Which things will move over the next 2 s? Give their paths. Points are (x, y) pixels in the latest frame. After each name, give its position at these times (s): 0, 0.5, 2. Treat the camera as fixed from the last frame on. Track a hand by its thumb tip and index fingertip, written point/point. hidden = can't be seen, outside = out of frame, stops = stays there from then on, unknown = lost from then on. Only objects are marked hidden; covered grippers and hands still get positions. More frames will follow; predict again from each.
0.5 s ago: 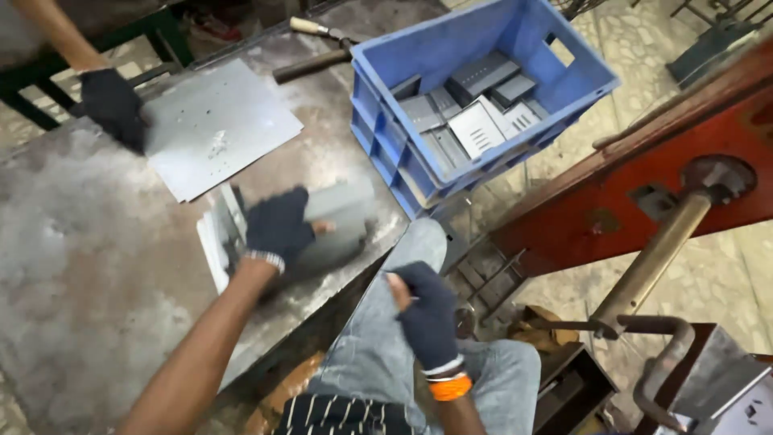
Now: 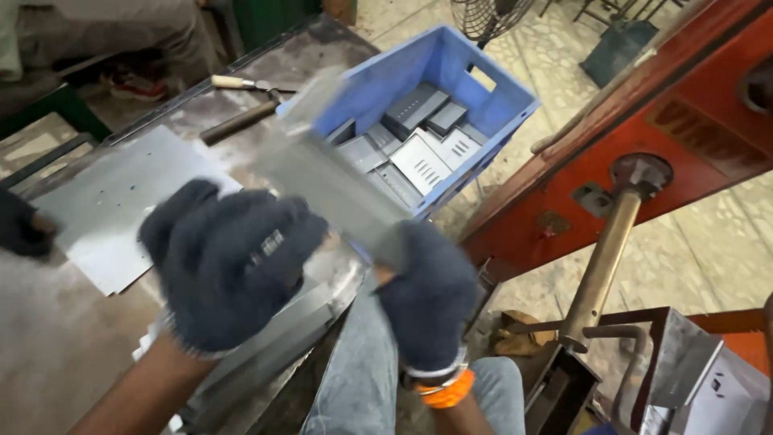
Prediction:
large grey sheet-metal panel with holes and vent slots: (332, 181) (442, 145) outside
small grey metal cover: (393, 187) (377, 210) (393, 123)
left hand: (307, 240)/(316, 216) (388, 181)/(407, 181) (387, 135)/(370, 127)
right hand: (379, 254)/(394, 229) (452, 203)/(480, 179) outside

